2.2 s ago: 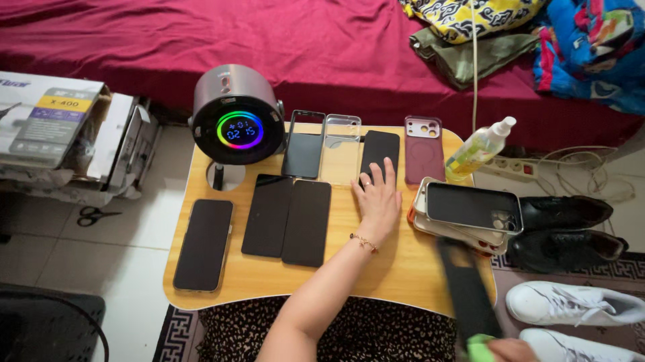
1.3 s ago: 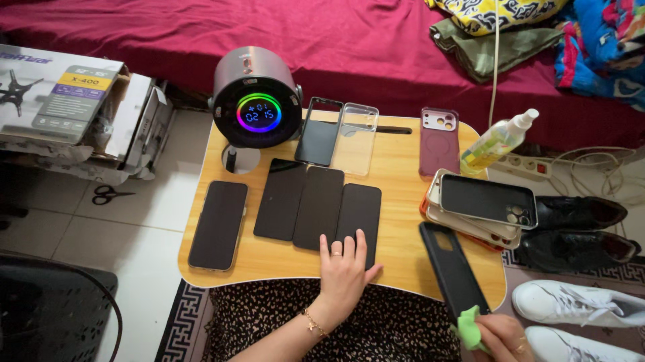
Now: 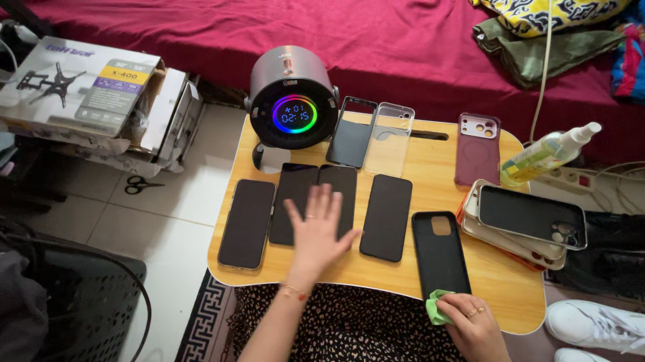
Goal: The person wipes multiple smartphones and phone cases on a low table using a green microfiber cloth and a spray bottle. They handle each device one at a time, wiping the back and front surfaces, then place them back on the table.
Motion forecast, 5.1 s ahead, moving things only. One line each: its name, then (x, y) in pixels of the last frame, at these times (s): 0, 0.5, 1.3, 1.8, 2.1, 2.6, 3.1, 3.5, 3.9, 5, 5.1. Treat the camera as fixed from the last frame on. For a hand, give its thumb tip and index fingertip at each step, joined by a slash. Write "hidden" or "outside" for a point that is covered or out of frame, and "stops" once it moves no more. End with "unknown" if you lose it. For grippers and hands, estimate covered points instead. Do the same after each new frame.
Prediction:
green microfiber cloth: (437, 307) (441, 304) (389, 294) (370, 291) (416, 307) (370, 289) (362, 280) (380, 265) (381, 265) (466, 224) (451, 222)
plain black phone case: (440, 256) (443, 254) (402, 253) (377, 242) (383, 250) (375, 250) (364, 244) (362, 242) (359, 237) (428, 284) (426, 278)
black smartphone: (386, 217) (377, 212) (384, 196) stops
left hand: (360, 232)/(335, 191) (390, 247)/(370, 204) (382, 252)/(394, 233) (347, 237)/(391, 234) (349, 230)/(399, 231) (343, 239)/(386, 241) (327, 234)/(379, 227) (329, 231)/(376, 220) (328, 226)/(374, 217) (427, 269)/(435, 252) (427, 257)/(433, 242)
right hand: (446, 319)/(440, 302) (451, 319)/(446, 302) (378, 354)/(387, 270) outside/(371, 292) (417, 312)/(417, 297) (365, 352)/(368, 280) outside/(362, 278) (364, 343)/(382, 266) (353, 323)/(374, 257) (464, 252)/(443, 232) (458, 275)/(444, 228)

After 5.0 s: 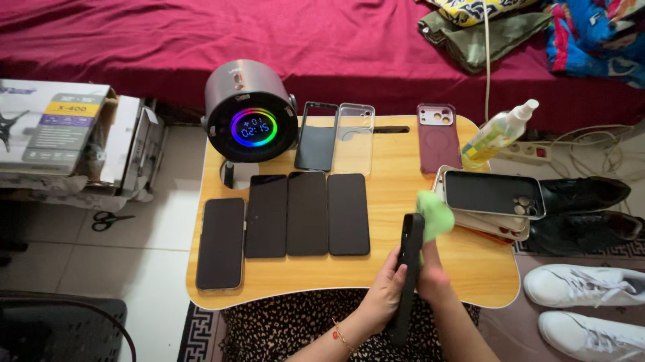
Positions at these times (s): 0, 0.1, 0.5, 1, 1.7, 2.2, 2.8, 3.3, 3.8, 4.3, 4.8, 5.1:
green microfiber cloth: (434, 214) (419, 214) (414, 237) (405, 244) (408, 243) (384, 259) (370, 200) (249, 208) (258, 241) (252, 215) (278, 235) (296, 203)
plain black phone case: (406, 279) (402, 274) (399, 151) (398, 149) (390, 147) stops
smartphone in a clear case: (221, 243) (221, 243) (221, 243) (221, 243) (221, 243) (228, 238) (242, 251) (221, 233) (226, 229) (221, 244) (210, 242) (212, 238)
left hand: (404, 264)/(410, 246) (401, 252)/(406, 237) (382, 145)/(372, 128) (383, 146)/(377, 123) (290, 209)/(268, 185) (245, 269)/(199, 239) (253, 289)/(208, 252) (239, 260)/(192, 235) (239, 277)/(174, 263) (243, 282)/(173, 273) (252, 279)/(186, 267) (275, 270)/(238, 248)
right hand: (435, 242)/(416, 225) (432, 266)/(415, 221) (414, 239)/(411, 228) (403, 253)/(399, 239) (406, 254)/(405, 242) (380, 269)/(380, 256) (368, 214)/(364, 197) (254, 219)/(245, 205) (216, 302)/(204, 250) (202, 263)/(192, 217) (290, 205)/(286, 209) (252, 204)/(248, 185)

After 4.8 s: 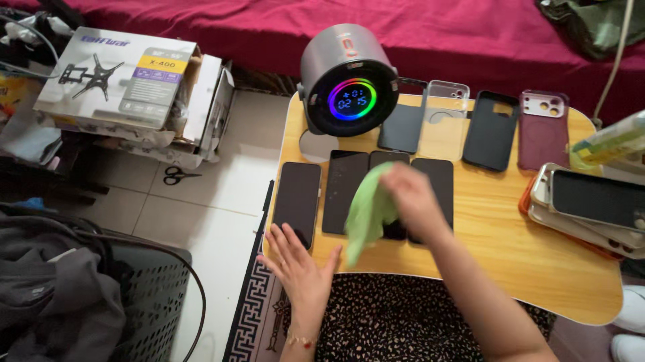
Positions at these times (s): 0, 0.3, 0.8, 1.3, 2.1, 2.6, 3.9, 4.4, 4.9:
green microfiber cloth: (369, 209) (393, 180) (399, 227) (404, 233) (434, 217) (432, 160) (556, 263) (557, 291) hidden
black phone case with silver rim: (600, 199) (600, 199) (600, 199) (600, 199) (600, 199) (600, 199) (586, 196) (554, 238) (490, 234)
left hand: (336, 247)/(281, 225) (359, 243)/(328, 215) (352, 249)/(329, 212) (382, 239)/(373, 223) (400, 250)/(399, 238) (445, 249)/(444, 241) (571, 208)/(575, 205) (559, 284)/(569, 275) (369, 180)/(352, 153)
right hand: (386, 181)/(379, 184) (346, 174)/(343, 155) (368, 255)/(353, 241) (396, 225)/(391, 215) (426, 207)/(419, 193) (426, 202)/(424, 166) (536, 272)/(539, 258) (550, 254)/(546, 243) (514, 242)/(509, 228)

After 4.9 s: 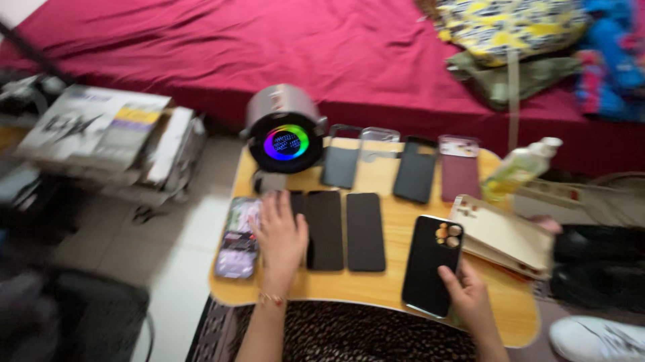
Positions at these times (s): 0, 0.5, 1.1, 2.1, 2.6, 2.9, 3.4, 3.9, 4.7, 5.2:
black phone case with silver rim: (433, 265) (433, 265) (436, 265) (425, 281) (404, 245) (417, 232) (390, 229) (409, 244) (404, 265) (399, 270)
spray bottle with yellow liquid: (519, 169) (519, 169) (519, 169) (519, 169) (519, 169) (515, 171) (465, 269) (428, 289) (423, 305) (419, 310)
left hand: (302, 217)/(283, 192) (243, 227)/(204, 206) (216, 240)/(197, 221) (396, 293)/(391, 259) (394, 230)/(401, 221) (408, 220)/(412, 206) (371, 223)/(373, 207) (271, 235)/(238, 207) (270, 227)/(228, 202) (272, 228)/(231, 202)
right hand: (442, 270)/(439, 258) (438, 269)/(441, 258) (441, 271)/(444, 261) (435, 280)/(431, 270) (489, 227)/(518, 203) (497, 167)/(572, 139) (458, 274)/(459, 221) (419, 284)/(418, 249) (410, 305)/(411, 268) (404, 312)/(405, 274)

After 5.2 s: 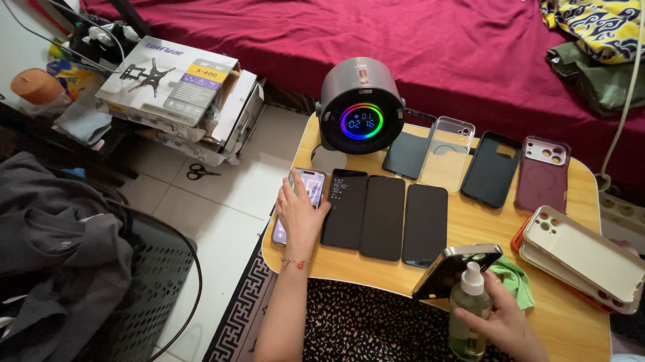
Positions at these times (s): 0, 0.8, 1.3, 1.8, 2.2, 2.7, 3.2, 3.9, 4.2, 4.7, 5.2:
green microfiber cloth: (512, 280) (512, 280) (512, 280) (512, 280) (512, 280) (512, 280) (535, 248) (496, 251) (495, 237) (503, 253) (507, 241)
black phone case with silver rim: (455, 269) (416, 247) (428, 256) (424, 253) (430, 249) (472, 220) (484, 211) (477, 244) stops
spray bottle with yellow liquid: (470, 314) (451, 296) (478, 294) (476, 290) (523, 284) (627, 179) stops
left hand: (326, 204)/(291, 171) (415, 253)/(416, 234) (407, 242)/(428, 234) (400, 236)/(427, 232) (404, 227)/(431, 226) (449, 191)/(468, 195) (475, 189)/(462, 165) (475, 297)/(468, 250) (477, 299)/(467, 255) (477, 298)/(467, 255) (480, 294)/(465, 254)
right hand: (458, 314)/(463, 275) (447, 292)/(483, 242) (453, 283)/(458, 238) (453, 286)/(450, 244) (507, 271)/(530, 240) (619, 159)/outside (500, 281)/(504, 257) (481, 287)/(483, 269) (489, 261)/(487, 249) (490, 290)/(494, 276) (496, 274)/(499, 270)

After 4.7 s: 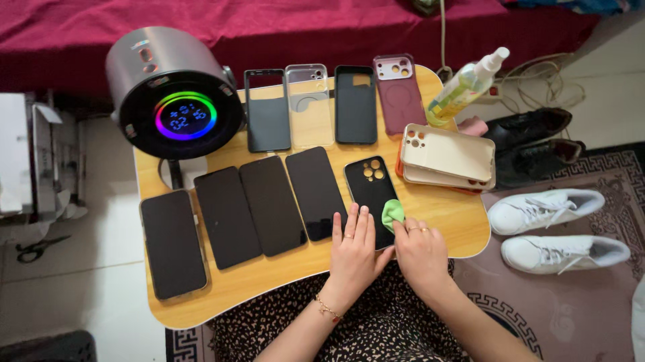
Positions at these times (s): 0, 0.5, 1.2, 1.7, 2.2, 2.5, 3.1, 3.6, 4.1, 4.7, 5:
green microfiber cloth: (393, 213) (394, 193) (367, 170) (355, 148) (382, 210) (378, 155) (418, 222) (470, 240) (475, 218) (483, 241) (434, 233)
black phone case with silver rim: (373, 200) (370, 198) (370, 169) (371, 189) (374, 182) (374, 193) (380, 186) (383, 190) (384, 195) (379, 219) (412, 224)
left hand: (391, 249)/(368, 215) (391, 245)/(366, 215) (384, 233)/(368, 206) (370, 237)/(373, 226) (372, 234)/(372, 228) (377, 233)/(373, 234) (373, 235)/(368, 231) (400, 244)/(367, 216) (387, 255)/(390, 235) (380, 271)/(346, 237) (378, 261)/(365, 217)
right hand: (399, 236)/(397, 222) (398, 219)/(399, 214) (361, 178)/(358, 173) (352, 159)/(343, 152) (379, 222)/(370, 213) (361, 160)/(356, 158) (386, 230)/(378, 223) (423, 221)/(416, 216) (440, 193)/(433, 187) (454, 224)/(450, 216) (407, 236)/(401, 222)

